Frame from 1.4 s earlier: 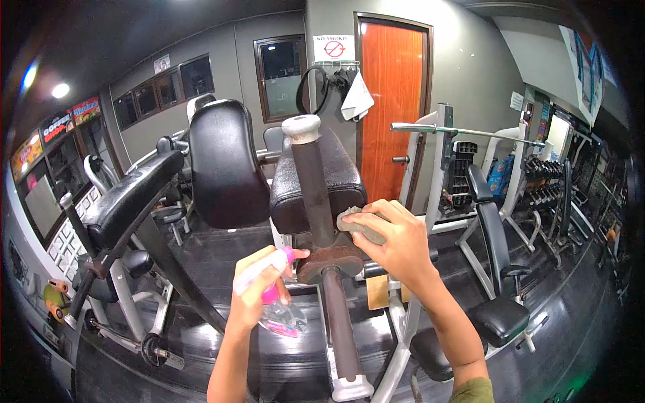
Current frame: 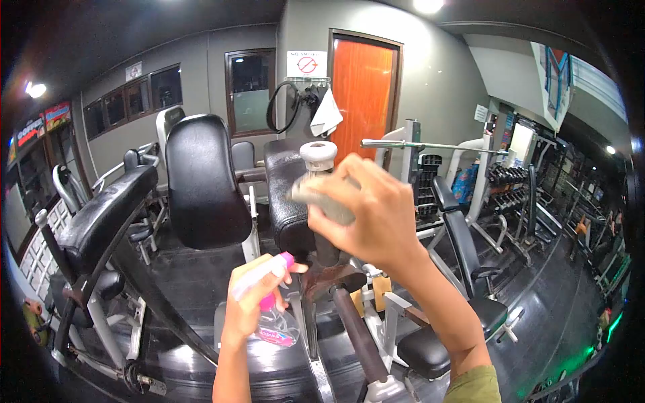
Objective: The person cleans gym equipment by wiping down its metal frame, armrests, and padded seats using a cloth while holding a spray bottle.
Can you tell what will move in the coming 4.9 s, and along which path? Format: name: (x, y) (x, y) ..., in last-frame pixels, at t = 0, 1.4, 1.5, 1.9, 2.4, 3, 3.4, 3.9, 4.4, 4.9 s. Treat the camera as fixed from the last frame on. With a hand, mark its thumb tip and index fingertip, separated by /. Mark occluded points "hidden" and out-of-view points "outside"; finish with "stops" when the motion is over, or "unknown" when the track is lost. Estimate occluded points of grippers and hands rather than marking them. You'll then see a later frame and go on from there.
clear spray bottle with pink nozzle: (271, 309) (260, 249) (261, 247) (263, 252) (264, 253) (266, 255) (269, 257) (272, 262) (275, 279) (270, 316)
olive-gray cleaning cloth: (322, 200) (341, 137) (342, 141) (346, 147) (361, 198) (330, 214) (358, 189) (363, 258) (354, 254) (333, 260)
left hand: (278, 266)/(287, 279) (278, 192)/(296, 223) (280, 197)/(297, 226) (279, 203)/(295, 231) (278, 206)/(292, 230) (274, 207)/(291, 231) (274, 209)/(291, 232) (276, 209)/(290, 231) (280, 238)/(291, 252) (274, 281)/(284, 290)
right hand: (320, 206)/(318, 190) (325, 147)/(316, 137) (332, 158)/(319, 141) (326, 139)/(325, 139) (349, 199)/(358, 177) (333, 228)/(316, 194) (350, 197)/(344, 170) (359, 260)/(355, 247) (354, 255)/(348, 239) (336, 267)/(328, 251)

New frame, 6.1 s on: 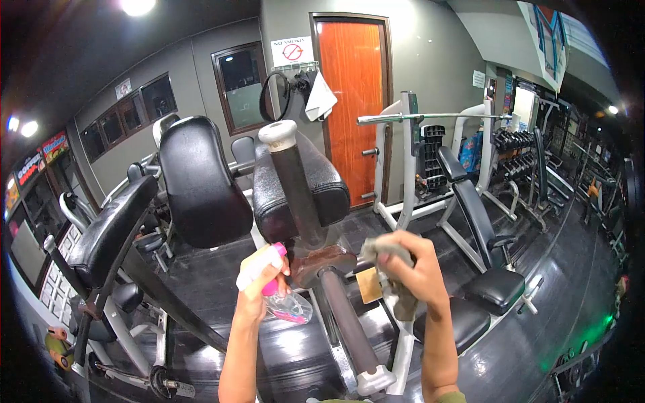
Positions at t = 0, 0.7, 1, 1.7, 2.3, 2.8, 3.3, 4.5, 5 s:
clear spray bottle with pink nozzle: (276, 292) (280, 294) (278, 294) (277, 293) (277, 293) (258, 315) (252, 315) (251, 329) (240, 346)
olive-gray cleaning cloth: (391, 267) (345, 264) (349, 276) (372, 287) (378, 289) (317, 267) (280, 254) (356, 340) (377, 298)
left hand: (277, 262)/(284, 264) (264, 258)/(273, 266) (263, 258)/(271, 263) (265, 258)/(273, 265) (276, 262)/(284, 265) (264, 292)/(275, 294) (257, 289)/(272, 292) (262, 312)/(272, 318) (248, 327)/(258, 326)
right hand: (382, 256)/(375, 243) (352, 235)/(343, 231) (354, 255)/(344, 250) (361, 277)/(364, 263) (366, 290)/(370, 275) (332, 274)/(304, 266) (298, 253)/(291, 247) (353, 351)/(346, 334) (362, 296)/(351, 282)

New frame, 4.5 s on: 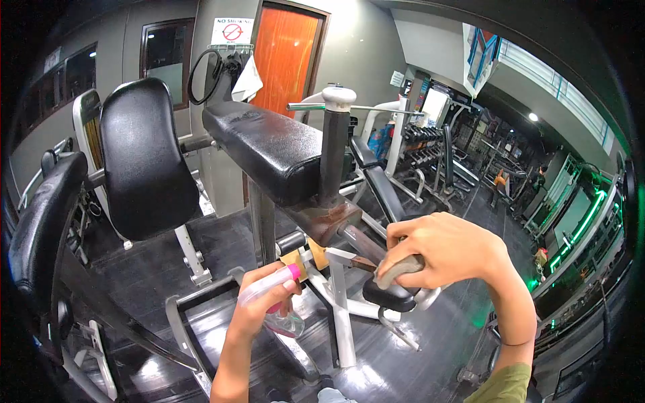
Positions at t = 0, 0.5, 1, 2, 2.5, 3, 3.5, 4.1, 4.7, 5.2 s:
clear spray bottle with pink nozzle: (276, 305) (283, 326) (337, 339) (363, 358) (352, 359) (382, 344) (393, 329) (397, 323) (367, 335) (351, 345)
olive-gray cleaning cloth: (401, 269) (392, 241) (358, 225) (403, 262) (400, 289) (397, 309) (416, 300) (421, 313) (460, 264) (433, 295)
left hand: (291, 280)/(293, 287) (292, 297)/(293, 296) (346, 307)/(332, 309) (363, 340)/(350, 331) (354, 335)/(342, 332) (388, 323)/(380, 316) (400, 303)/(390, 298) (409, 297)/(390, 291) (381, 309)/(373, 300) (369, 323)/(361, 311)
right hand: (405, 277)/(387, 270) (382, 240)/(366, 233) (355, 226)/(346, 213) (398, 270)/(386, 262) (415, 297)/(389, 282) (407, 278)/(385, 270) (414, 285)/(403, 275) (408, 317)/(413, 298) (411, 308)/(412, 295) (413, 314)/(418, 311)

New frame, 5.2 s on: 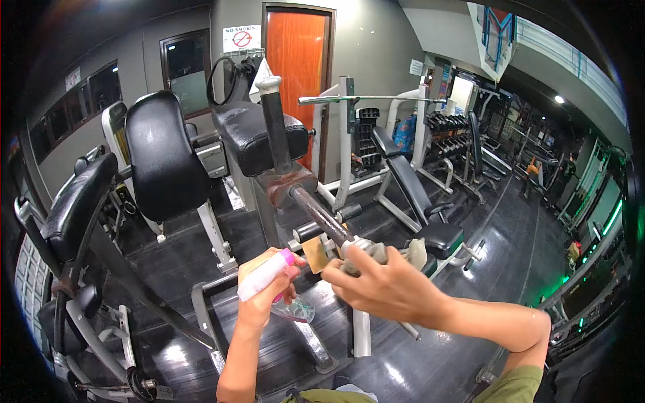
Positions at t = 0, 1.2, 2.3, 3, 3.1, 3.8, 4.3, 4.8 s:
clear spray bottle with pink nozzle: (278, 291) (317, 275) (350, 289) (344, 213) (341, 208) (324, 148) (304, 141) (294, 135)
olive-gray cleaning cloth: (378, 258) (365, 273) (388, 285) (368, 219) (357, 211) (284, 139) (273, 137) (281, 144)
left hand: (293, 270)/(297, 263) (332, 256)/(330, 240) (359, 268)/(352, 268) (352, 192)/(348, 194) (349, 185)/(347, 187) (330, 135)/(321, 142) (308, 126)/(302, 132) (296, 122)/(294, 126)
right hand: (355, 276)/(360, 273) (367, 251)/(357, 241) (386, 262)/(377, 256) (367, 194)/(360, 190) (357, 183)/(350, 179) (284, 135)/(275, 131) (275, 141)/(268, 132) (273, 130)/(268, 131)

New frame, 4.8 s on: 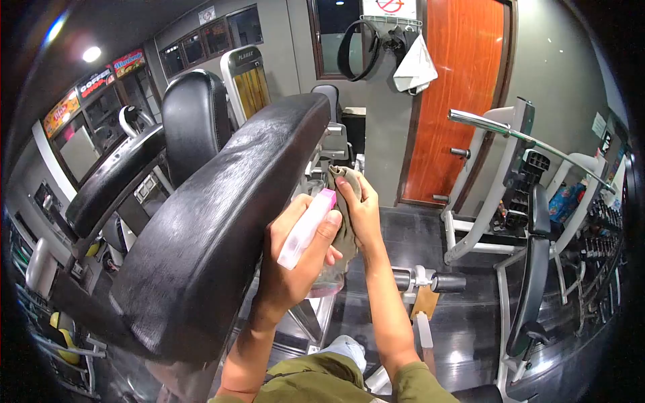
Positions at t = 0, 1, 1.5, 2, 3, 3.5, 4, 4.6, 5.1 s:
clear spray bottle with pink nozzle: (315, 245) (343, 135) (346, 139) (338, 160) (330, 163) (340, 178) (325, 201) (325, 206) (320, 210)
olive-gray cleaning cloth: (345, 207) (347, 138) (334, 114) (329, 108) (329, 124) (324, 120) (320, 129) (323, 137) (324, 126)
left hand: (337, 212)/(337, 215) (346, 125)/(341, 132) (353, 130)/(346, 132) (344, 150)/(340, 154) (331, 148)/(329, 155) (328, 157)/(325, 165) (307, 166)/(296, 186) (303, 171)/(293, 190) (299, 179)/(293, 194)
right hand: (340, 176)/(335, 171) (344, 127)/(339, 126) (328, 113)/(329, 103) (323, 106)/(326, 97) (320, 127)/(325, 115) (316, 123)/(320, 110) (315, 134)/(318, 117) (312, 142)/(318, 123) (320, 131)/(317, 110)

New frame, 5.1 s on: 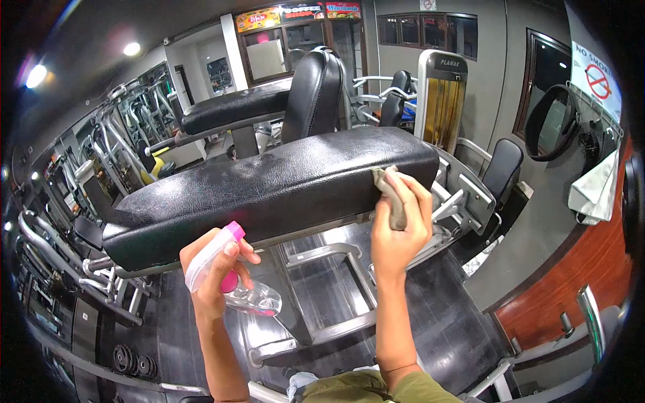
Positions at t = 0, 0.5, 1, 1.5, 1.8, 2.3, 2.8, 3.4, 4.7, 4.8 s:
clear spray bottle with pink nozzle: (233, 279) (229, 281) (226, 282) (220, 287) (205, 308) (192, 316) (182, 322) (174, 330) (149, 341) (150, 340)
olive-gray cleaning cloth: (391, 196) (387, 199) (311, 221) (276, 242) (347, 224) (234, 228) (193, 226) (223, 239) (198, 239) (182, 240)
left hand: (231, 241)/(244, 245) (232, 244)/(246, 250) (222, 247)/(237, 252) (217, 251)/(234, 257) (200, 280)/(218, 281) (181, 290)/(202, 289) (169, 295)/(191, 293) (157, 302)/(179, 302) (134, 321)/(153, 316) (133, 319)/(153, 314)
right hand: (386, 199)/(392, 170) (379, 201)/(380, 176) (310, 228)/(298, 204) (273, 253)/(255, 239) (341, 226)/(337, 208) (257, 248)/(225, 235) (209, 241)/(187, 229) (241, 253)/(222, 243) (212, 238)/(189, 227) (197, 237)/(179, 229)

